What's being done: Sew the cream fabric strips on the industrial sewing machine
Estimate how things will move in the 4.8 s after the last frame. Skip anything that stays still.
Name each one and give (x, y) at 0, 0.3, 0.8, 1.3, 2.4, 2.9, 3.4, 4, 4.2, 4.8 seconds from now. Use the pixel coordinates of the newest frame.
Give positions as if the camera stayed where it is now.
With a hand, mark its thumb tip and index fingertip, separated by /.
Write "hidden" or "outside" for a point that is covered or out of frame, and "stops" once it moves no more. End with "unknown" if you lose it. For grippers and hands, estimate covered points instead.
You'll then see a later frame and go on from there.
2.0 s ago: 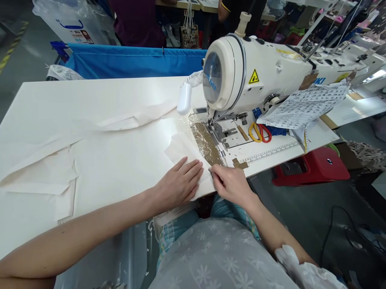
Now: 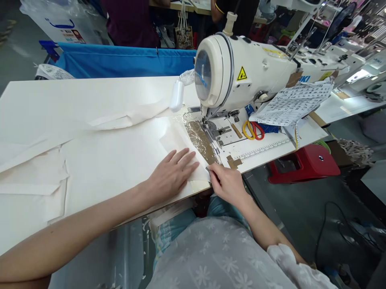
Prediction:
left hand: (189, 174)/(199, 165) (194, 180)/(201, 169) (197, 180)/(202, 168) (197, 180)/(201, 168) (197, 180)/(201, 169) (200, 184)/(206, 172) (199, 183)/(204, 172) (200, 186)/(206, 174) (200, 186)/(206, 174) (198, 181)/(202, 169)
right hand: (213, 172)/(210, 174) (209, 165)/(206, 165) (207, 166)/(204, 166) (209, 168)/(206, 171) (210, 171)/(207, 174) (213, 173)/(210, 175) (211, 171)/(208, 173) (213, 172)/(209, 173) (219, 178)/(215, 180) (208, 166)/(205, 168)

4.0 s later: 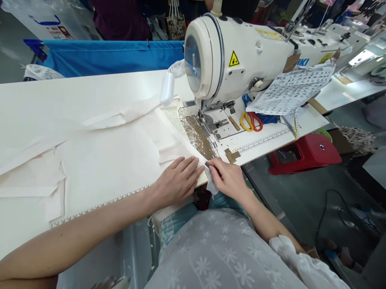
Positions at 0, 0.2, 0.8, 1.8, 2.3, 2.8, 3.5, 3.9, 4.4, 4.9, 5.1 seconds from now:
cream fabric strip: (185, 149) (184, 151) (179, 142) (179, 142) (181, 143) (181, 141) stops
small metal scraper blade: (207, 164) (210, 167) (203, 159) (199, 156) (213, 165) (203, 157) (208, 160) (202, 157) (199, 155) (209, 163) (209, 160)
left hand: (197, 180)/(204, 168) (198, 180)/(203, 168) (196, 175)/(199, 163) (194, 174)/(199, 163) (194, 173)/(199, 163) (195, 175)/(201, 164) (195, 171)/(200, 160) (194, 174)/(201, 163) (193, 173)/(200, 162) (195, 173)/(200, 162) (196, 175)/(201, 164)
right hand: (210, 166)/(206, 167) (216, 172)/(213, 174) (205, 160)/(203, 162) (202, 159)/(199, 160) (218, 168)/(215, 171) (207, 160)/(204, 160) (213, 165)/(211, 167) (206, 159)/(203, 159) (202, 157)/(199, 157) (214, 165)/(211, 169) (212, 162)/(209, 163)

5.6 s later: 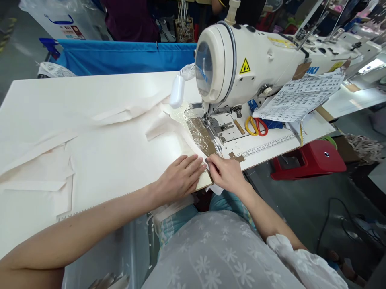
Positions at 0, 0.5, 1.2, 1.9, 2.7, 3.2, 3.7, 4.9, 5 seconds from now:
small metal scraper blade: (207, 161) (213, 163) (220, 172) (203, 156) (210, 161) (211, 164) (206, 159) (210, 160) (210, 160)
right hand: (211, 164)/(209, 165) (217, 166)/(214, 166) (223, 173)/(222, 177) (206, 158)/(203, 159) (214, 165)/(209, 164) (217, 169)/(213, 171) (211, 164)/(208, 165) (214, 163)/(210, 163) (214, 162)/(211, 162)

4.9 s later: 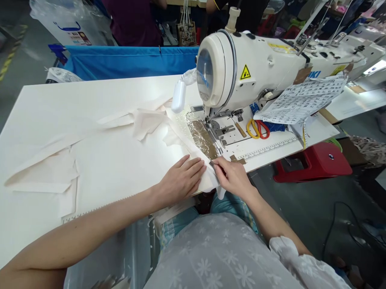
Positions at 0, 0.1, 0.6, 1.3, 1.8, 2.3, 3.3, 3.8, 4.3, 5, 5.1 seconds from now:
small metal scraper blade: (212, 163) (211, 163) (212, 166) (206, 159) (211, 165) (205, 160) (207, 161) (206, 162) (211, 163) (217, 169) (215, 168)
right hand: (215, 166)/(212, 166) (216, 165)/(212, 165) (218, 171)/(214, 173) (209, 162)/(207, 162) (216, 169)/(214, 172) (209, 163)/(206, 164) (210, 163)/(208, 164) (212, 167)/(210, 170) (214, 166)/(213, 168) (222, 172)/(220, 176) (220, 172)/(217, 174)

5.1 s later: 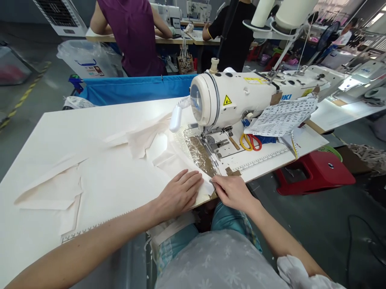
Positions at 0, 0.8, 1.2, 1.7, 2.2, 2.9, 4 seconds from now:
cream fabric strip: (177, 157) (177, 158) (179, 159) (181, 160) (177, 159) (169, 157) outside
small metal scraper blade: (212, 181) (210, 182) (215, 181) (213, 183) (217, 186) (222, 182) outside
left hand: (199, 192)/(205, 181) (201, 197)/(208, 186) (203, 199)/(209, 187) (204, 200)/(210, 188) (206, 201)/(210, 189) (159, 129)/(153, 122) outside
right hand: (216, 184)/(214, 187) (215, 186)/(213, 187) (219, 184)/(216, 185) (216, 186)/(213, 186) (221, 189)/(220, 193) (225, 186)/(224, 188) outside

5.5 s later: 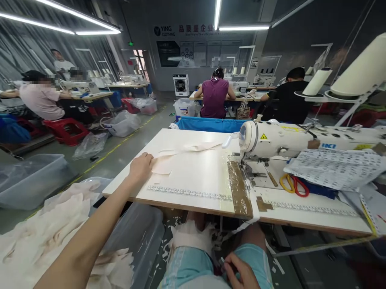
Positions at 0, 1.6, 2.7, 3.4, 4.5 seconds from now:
small metal scraper blade: hidden (244, 255) (288, 256) (225, 178) (227, 181)
cream fabric strip: (175, 152) (226, 215) (232, 207) (225, 196) (225, 202)
left hand: (154, 161)/(153, 160) (207, 209)/(212, 208) (223, 199)/(226, 186) (221, 196)/(224, 185) (220, 195)/(224, 184)

